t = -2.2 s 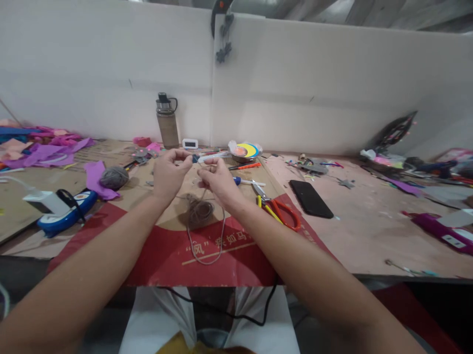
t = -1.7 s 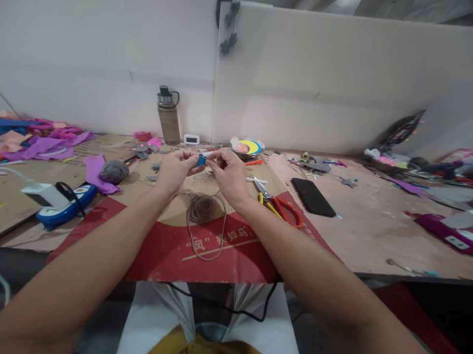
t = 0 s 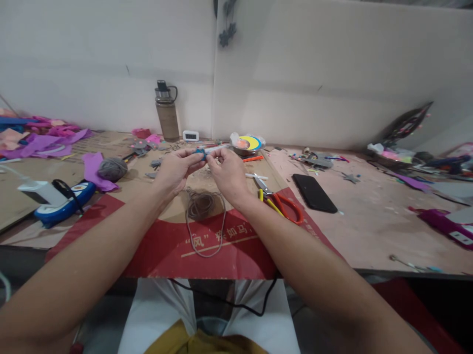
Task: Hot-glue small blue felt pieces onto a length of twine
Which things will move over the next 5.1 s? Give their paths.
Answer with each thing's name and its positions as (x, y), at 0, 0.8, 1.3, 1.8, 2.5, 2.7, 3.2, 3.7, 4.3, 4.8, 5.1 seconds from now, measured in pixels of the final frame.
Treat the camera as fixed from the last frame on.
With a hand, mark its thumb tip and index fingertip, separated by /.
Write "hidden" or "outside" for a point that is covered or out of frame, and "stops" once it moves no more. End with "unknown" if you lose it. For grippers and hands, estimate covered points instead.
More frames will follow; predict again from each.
small blue felt star: (201, 153) (201, 155) (205, 156) (208, 159) (209, 161) (210, 162) (211, 165) (207, 164) (206, 161) (211, 163) (207, 160)
left hand: (204, 154)/(200, 153) (206, 155)/(200, 154) (208, 155)/(203, 153) (210, 156)/(207, 155) (209, 158)/(208, 158) (211, 159)/(210, 158) (212, 160)/(212, 163) (209, 158)/(205, 161) (207, 156)/(204, 158) (213, 158)/(212, 163) (209, 156)/(205, 162)

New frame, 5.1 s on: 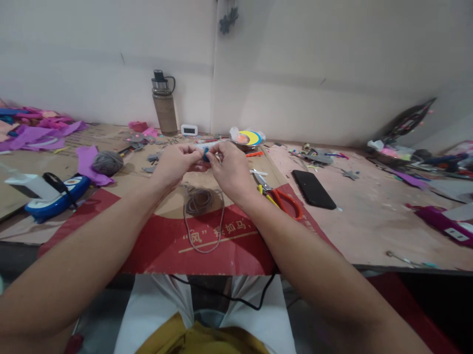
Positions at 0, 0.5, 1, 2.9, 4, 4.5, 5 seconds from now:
small blue felt star: (205, 154) (207, 148) (207, 147) (185, 136) stops
left hand: (208, 151)/(203, 157) (206, 148)/(203, 154) (203, 149)/(202, 152) (179, 138)/(180, 139) stops
right hand: (210, 154)/(209, 156) (209, 152)/(210, 157) (208, 152)/(209, 158) (220, 152)/(218, 141) (217, 156)/(215, 142) (217, 157)/(215, 142) unknown

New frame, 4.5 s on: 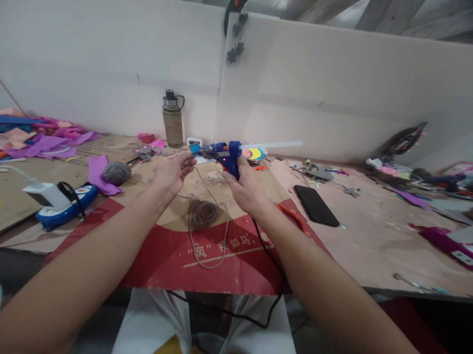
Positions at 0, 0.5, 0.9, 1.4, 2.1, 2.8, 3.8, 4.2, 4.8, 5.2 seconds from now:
small blue felt star: (194, 148) (194, 151) (196, 150) (196, 156) (205, 153) (218, 159) (213, 169) (209, 160) (209, 159) (214, 161)
blue hot glue gun: (228, 155) (230, 155) (231, 155) (231, 155) hidden hidden hidden hidden (249, 181) hidden
left hand: (191, 151)/(189, 154) (189, 153)/(188, 154) (194, 153)/(193, 157) (193, 156)/(192, 159) (200, 156)/(199, 158) (212, 162)/(211, 166) (211, 176)/(208, 180) (211, 167)/(207, 172) (212, 166)/(209, 168) (218, 168)/(217, 168)

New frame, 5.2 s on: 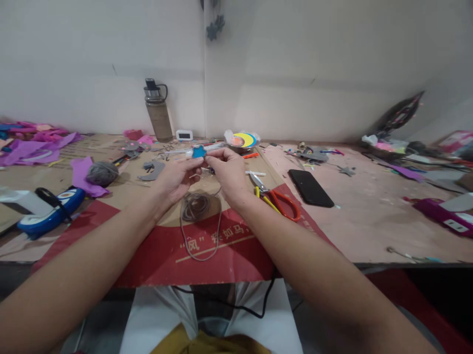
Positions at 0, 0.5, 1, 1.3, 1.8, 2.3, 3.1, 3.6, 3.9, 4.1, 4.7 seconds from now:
small blue felt star: (199, 152) (202, 163) (203, 174) (203, 173) (201, 166) (200, 163) (200, 161) (203, 163) (204, 166) (203, 170) (199, 165)
left hand: (204, 160)/(203, 160) (202, 163)/(203, 158) (206, 169)/(203, 173) (208, 168)/(203, 172) (204, 161)/(201, 165) (202, 159)/(198, 161) (201, 157)/(199, 159) (204, 160)/(201, 163) (202, 163)/(200, 166) (204, 163)/(202, 166) (199, 156)/(196, 164)
right hand: (207, 157)/(207, 156) (207, 164)/(206, 165) (207, 169)/(207, 170) (208, 168)/(208, 169) (206, 161)/(208, 165) (203, 158)/(210, 163) (203, 155)/(207, 161) (206, 160)/(208, 163) (208, 163)/(213, 167) (205, 164)/(211, 168) (202, 159)/(205, 163)

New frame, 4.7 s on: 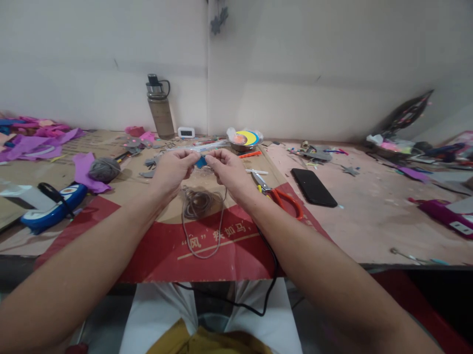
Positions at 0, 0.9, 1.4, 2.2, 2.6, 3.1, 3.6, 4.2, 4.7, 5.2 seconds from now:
small blue felt star: (201, 162) (202, 166) (205, 164) (197, 160) (201, 161) (201, 157) (197, 153) (186, 147) stops
blue hot glue gun: hidden hidden hidden hidden (233, 163) (231, 168) (230, 171) (230, 135) (225, 140) (225, 141)
left hand: (201, 153)/(199, 161) (204, 158)/(198, 165) (204, 158)/(204, 161) (197, 155)/(194, 158) (200, 155)/(199, 159) (201, 156)/(199, 154) (195, 150)/(194, 153) (185, 145)/(184, 146) stops
right hand: (205, 156)/(208, 160) (206, 160)/(209, 163) (209, 158)/(214, 163) (206, 160)/(210, 166) (204, 167)/(206, 174) (210, 156)/(209, 169) (232, 179)/(234, 176) (224, 150)/(225, 144) (219, 153)/(221, 152) (219, 153)/(220, 152)

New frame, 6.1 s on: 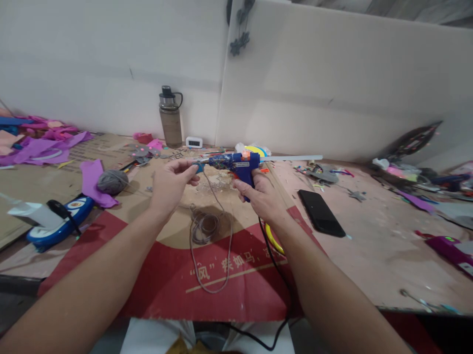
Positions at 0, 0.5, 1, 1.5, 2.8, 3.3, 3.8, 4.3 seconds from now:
small blue felt star: (200, 168) (200, 168) (198, 166) (198, 165) (209, 175) (211, 177) (213, 178) (216, 179)
blue hot glue gun: (242, 166) (242, 166) (242, 167) (242, 167) (252, 190) hidden hidden hidden
left hand: (200, 165)/(198, 166) (200, 165)/(197, 165) (198, 164)/(196, 164) (197, 163)/(195, 163) (210, 174)/(205, 172) (213, 176)/(210, 174) (217, 177)/(212, 172) (217, 176)/(215, 174)
right hand: (235, 179)/(235, 176) (234, 180)/(236, 176) (235, 180)/(234, 175) (235, 179)/(234, 174) (209, 183)/(223, 173) (219, 172)/(221, 176) (221, 168)/(224, 178) (220, 166)/(222, 179)

